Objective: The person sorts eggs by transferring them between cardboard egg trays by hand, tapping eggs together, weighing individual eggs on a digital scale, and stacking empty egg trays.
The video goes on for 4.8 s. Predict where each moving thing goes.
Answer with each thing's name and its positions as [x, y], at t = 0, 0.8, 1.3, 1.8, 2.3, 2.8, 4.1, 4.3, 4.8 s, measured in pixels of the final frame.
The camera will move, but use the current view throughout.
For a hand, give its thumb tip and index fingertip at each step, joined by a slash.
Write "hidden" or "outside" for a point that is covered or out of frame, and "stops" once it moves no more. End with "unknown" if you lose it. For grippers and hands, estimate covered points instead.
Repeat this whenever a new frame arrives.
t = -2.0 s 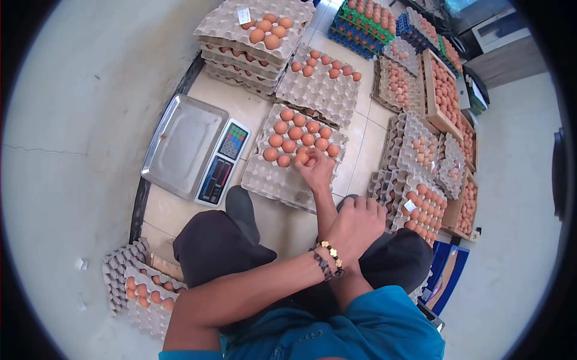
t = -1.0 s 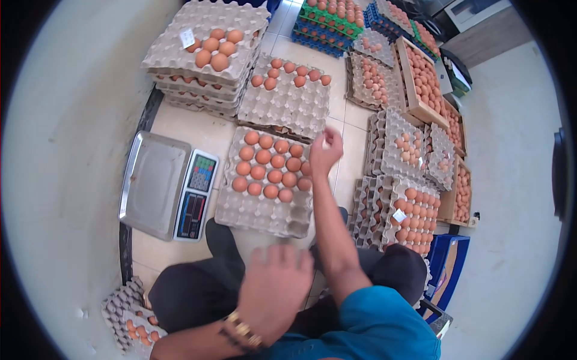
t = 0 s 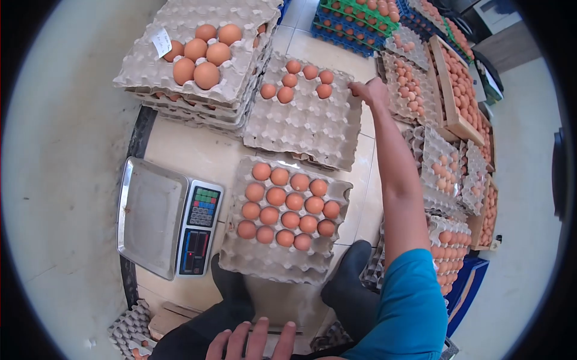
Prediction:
brown egg: [356, 89] [329, 238] [320, 246] stops
brown egg: hidden hidden hidden hidden [310, 313] outside outside outside hidden
left hand: outside/[285, 326] outside outside/[310, 356] outside/[312, 353] [307, 353]/[326, 339] outside outside outside outside/[326, 344]
right hand: [351, 86]/[366, 94] [327, 246]/[340, 238] [332, 265]/[342, 256] [319, 253]/[328, 253] [316, 328]/[309, 324] [325, 257]/[333, 250] [324, 270]/[338, 260] [326, 263]/[340, 254] [343, 154]/[356, 135]

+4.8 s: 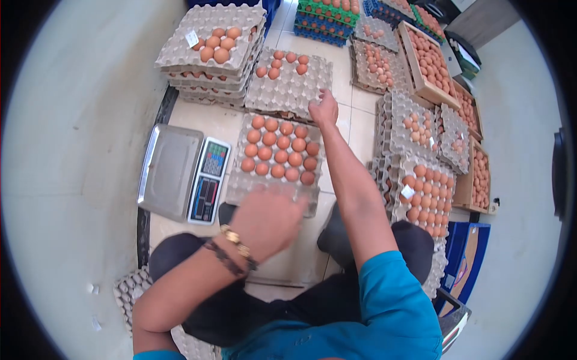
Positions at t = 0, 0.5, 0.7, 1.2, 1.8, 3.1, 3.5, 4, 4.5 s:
brown egg: [291, 57] [291, 57] [291, 57] [290, 57] [301, 65] hidden [304, 192] stops
brown egg: [303, 59] [301, 59] [300, 57] [305, 66] [313, 80] [289, 189] stops
left hand: [292, 226]/[299, 198] [287, 222]/[288, 200] [296, 223]/[297, 204] [290, 218]/[291, 200] [283, 216]/[286, 192] [297, 275]/[294, 278] [254, 255]/[260, 245] [221, 201]/[232, 177] [230, 206]/[239, 186]
right hand: [313, 102]/[322, 90] [300, 61]/[302, 55] [300, 58]/[302, 53] [289, 52]/[291, 50] [310, 61]/[303, 57] [284, 195]/[290, 186] [279, 102]/[283, 94] [276, 73]/[279, 68] [259, 74]/[265, 69]

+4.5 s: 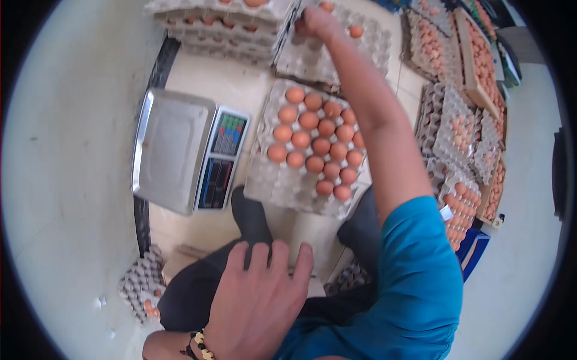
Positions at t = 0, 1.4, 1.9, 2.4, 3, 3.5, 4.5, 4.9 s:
brown egg: hidden [329, 315] outside [188, 338] [189, 329] stops
brown egg: [301, 27] outside outside [194, 355] [197, 348] hidden hidden hidden
brown egg: [326, 6] [326, 6] [326, 6] [326, 6] [326, 6] [326, 6] [327, 5] [338, 18]
left hand: [287, 282]/[297, 247] outside outside [196, 347]/[184, 344] [201, 346]/[189, 341] [208, 347]/[198, 342] [209, 278]/[200, 263] [211, 277]/[201, 261]
right hand: [298, 27]/[305, 21] [345, 328]/[325, 322] outside outside outside [354, 172]/[354, 171] outside [326, 13]/[332, 13]

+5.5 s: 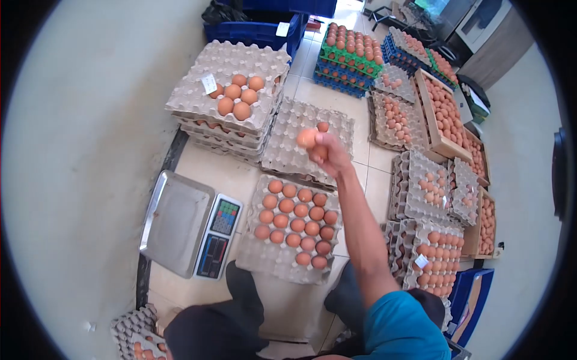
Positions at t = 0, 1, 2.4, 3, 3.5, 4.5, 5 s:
brown egg: [318, 153] [282, 287] hidden [289, 254] stops
brown egg: [307, 138] outside outside hidden hidden hidden outside
brown egg: [323, 126] [323, 126] [323, 126] [323, 126] [322, 126] outside outside
left hand: [186, 343]/[177, 326] outside outside outside outside outside outside
right hand: [314, 137]/[309, 142] [291, 282]/[290, 267] [321, 261]/[315, 259] [334, 169]/[346, 156] [321, 132]/[320, 120] outside [287, 312]/[268, 304]

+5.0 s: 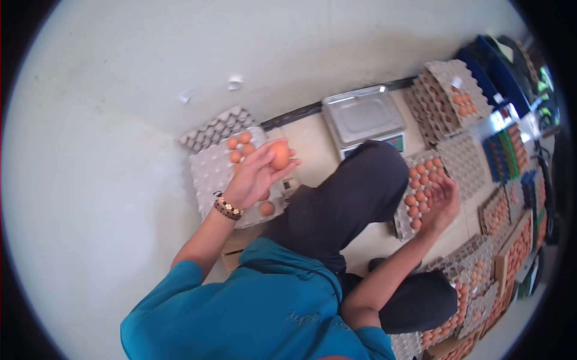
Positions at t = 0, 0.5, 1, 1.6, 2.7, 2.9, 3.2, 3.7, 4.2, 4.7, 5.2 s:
brown egg: [279, 156] [218, 147] [219, 148] hidden hidden hidden hidden hidden hidden hidden hidden
gray cardboard egg tray: [463, 165] [463, 165] [463, 165] [464, 163] [456, 350] [408, 351] [387, 347] outside stops
brown egg: hidden hidden hidden hidden hidden hidden hidden [485, 197] [460, 180] [467, 174] [451, 184]
left hand: [268, 152]/[283, 143] [222, 154]/[216, 141] [216, 155]/[216, 143] [231, 150]/[215, 135] [292, 123]/[274, 101] [313, 106]/[305, 87] [367, 106]/[371, 85] [450, 216]/[459, 211] [436, 209]/[440, 205] [443, 205]/[448, 201] [439, 203]/[444, 198]
right hand: [456, 187]/[445, 179] [454, 203]/[448, 198] [453, 202]/[451, 203] [467, 193]/[466, 197] outside outside outside [492, 246]/[494, 243] [452, 186]/[456, 183] [461, 172]/[460, 171] [451, 163]/[452, 166]

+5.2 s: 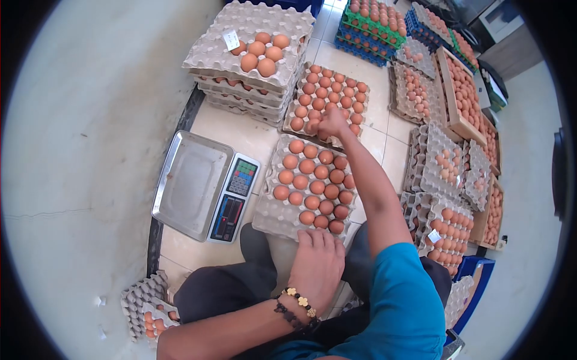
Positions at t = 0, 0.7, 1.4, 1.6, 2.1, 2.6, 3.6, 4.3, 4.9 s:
brown egg: [331, 169] [311, 233] [283, 214] [275, 209] stops
brown egg: [313, 127] [301, 222] [286, 209] [287, 210] stops
brown egg: [297, 123] [297, 123] [297, 123] [297, 123] [297, 123] [302, 112] [327, 135] [336, 203] [283, 194]
brown egg: hidden hidden hidden hidden [311, 118] [316, 129] [328, 157] [360, 238] [329, 237]
left hand: [325, 258]/[329, 239] [381, 308]/[382, 306] [391, 291]/[390, 290] [390, 287]/[389, 285] [401, 260]/[399, 253] [392, 248]/[391, 236] [373, 222]/[379, 211] [354, 243]/[362, 212] [282, 217]/[290, 200]
right hand: [315, 125]/[321, 124] [294, 229]/[307, 221] [283, 212]/[287, 201] [268, 220]/[276, 208] [302, 134]/[306, 127] [307, 113]/[307, 115] [335, 141]/[326, 142] [385, 226]/[362, 218] [327, 244]/[334, 225]

